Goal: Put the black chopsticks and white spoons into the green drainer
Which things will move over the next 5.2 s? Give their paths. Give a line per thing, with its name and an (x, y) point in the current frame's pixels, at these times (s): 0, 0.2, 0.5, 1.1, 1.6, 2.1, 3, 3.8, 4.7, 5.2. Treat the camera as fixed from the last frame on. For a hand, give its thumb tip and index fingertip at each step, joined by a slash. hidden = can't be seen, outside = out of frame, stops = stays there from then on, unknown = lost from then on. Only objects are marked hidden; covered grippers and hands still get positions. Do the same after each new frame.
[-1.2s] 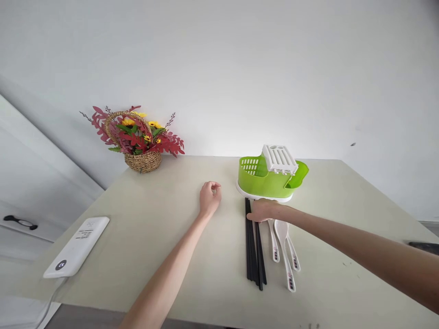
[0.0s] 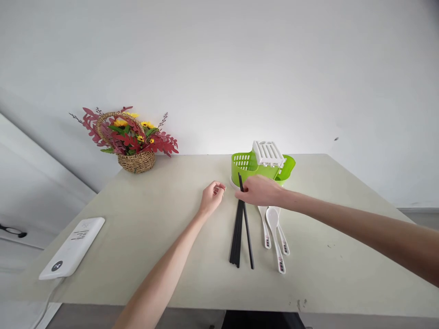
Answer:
pair of black chopsticks: (246, 219) (241, 193) (246, 179) (249, 184) (232, 189) (232, 190) (239, 145) (252, 137) (244, 151) (246, 149)
left hand: (222, 190)/(225, 190) (233, 194)/(235, 196) (237, 194)/(248, 210) (243, 204)/(243, 214) (234, 208)/(233, 209) (235, 211)/(235, 211) (234, 207)/(233, 214) (224, 211)/(211, 211) (213, 189)/(200, 200) (196, 187)/(189, 199)
right hand: (240, 194)/(252, 199) (241, 180)/(254, 184) (250, 170)/(266, 178) (253, 166)/(253, 181) (232, 178)/(234, 191) (227, 180)/(231, 191) (244, 123)/(244, 144) (258, 112)/(258, 130) (241, 130)/(243, 143) (256, 119)/(257, 107)

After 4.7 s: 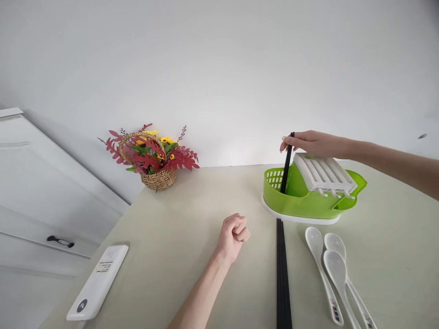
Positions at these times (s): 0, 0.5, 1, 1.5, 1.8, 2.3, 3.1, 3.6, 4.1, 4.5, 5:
pair of black chopsticks: (285, 276) (285, 276) (285, 276) (287, 277) (288, 278) (293, 278) (278, 268) (258, 267) (260, 268) (266, 274) (265, 276)
left hand: (247, 219)/(230, 229) (224, 212)/(217, 225) (225, 217)/(218, 225) (225, 215)/(219, 226) (223, 214)/(218, 225) (222, 214)/(217, 226) (246, 218)/(251, 226) (245, 231)/(254, 238) (247, 227)/(250, 235) (249, 229)/(252, 233) (247, 226)/(254, 229)
right hand: (282, 138)/(282, 154) (309, 124)/(310, 106) unknown

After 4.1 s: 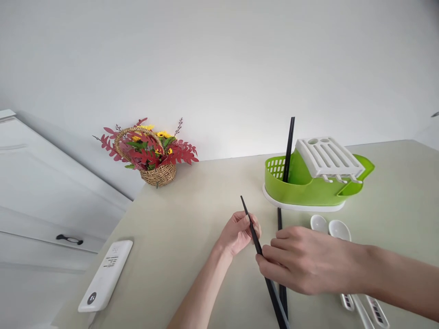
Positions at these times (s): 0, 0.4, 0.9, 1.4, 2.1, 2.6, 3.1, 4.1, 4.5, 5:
pair of black chopsticks: (261, 258) (269, 265) (268, 267) (268, 264) (265, 261) (255, 259) (246, 221) (286, 142) (285, 143) (284, 147)
left hand: (247, 218)/(251, 226) (250, 220)/(253, 224) (247, 216)/(255, 219) (251, 221)/(259, 223) (253, 219)/(256, 226) (246, 211)/(248, 216) (226, 190)/(227, 190) (296, 120)/(283, 126) (295, 126)/(284, 130) (240, 156)/(241, 159)
right hand: (269, 255)/(279, 269) (281, 266)/(288, 282) (282, 268)/(293, 286) (283, 262)/(291, 281) (280, 258)/(284, 276) unknown

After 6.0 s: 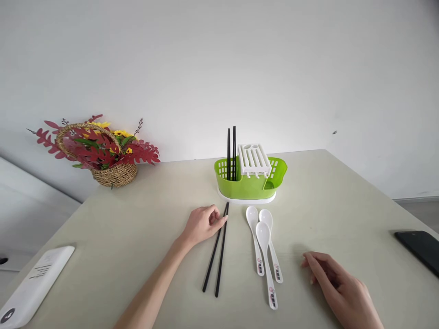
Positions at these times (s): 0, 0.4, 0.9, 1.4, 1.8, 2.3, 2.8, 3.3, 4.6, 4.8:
pair of black chopsticks: (219, 248) (220, 249) (220, 248) (216, 244) (218, 229) (216, 229) stops
left hand: (226, 218)/(215, 222) (227, 230)/(219, 225) (228, 230)/(221, 226) (224, 231)/(222, 227) (225, 228)/(225, 225) (225, 228)/(223, 223) stops

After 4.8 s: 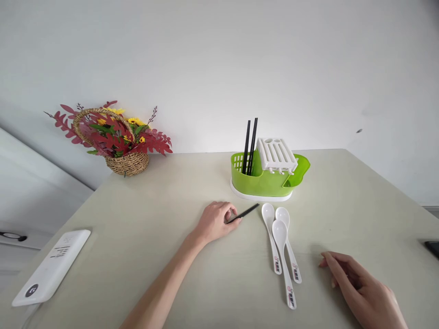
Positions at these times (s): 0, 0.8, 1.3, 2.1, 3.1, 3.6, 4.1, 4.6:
pair of black chopsticks: (228, 221) (223, 209) (223, 212) (222, 210) (223, 207) (221, 209) (227, 201) (305, 246)
left hand: (238, 221)/(234, 217) (231, 209)/(229, 208) (232, 209)/(226, 210) (233, 210)/(229, 211) (229, 207)/(230, 207) (226, 209)/(226, 206) (226, 175)/(231, 187) (309, 216)/(303, 224)
right hand: (327, 259)/(325, 264) (327, 261)/(326, 264) (326, 261)/(326, 265) (326, 261)/(326, 264) (327, 261)/(326, 264) (328, 262)/(324, 263) (330, 261)/(323, 263) (346, 272)/(300, 275)

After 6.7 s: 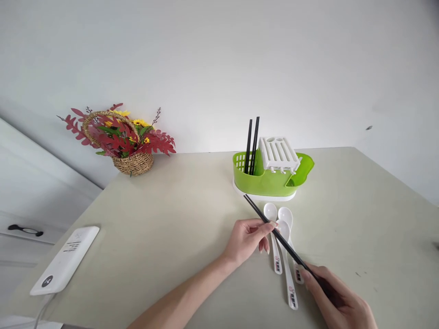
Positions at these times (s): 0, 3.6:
pair of black chopsticks: (283, 240) (239, 149)
left hand: (276, 223)/(278, 234) (212, 179)/(205, 172)
right hand: (302, 274)/(298, 267) (288, 263)/(291, 249)

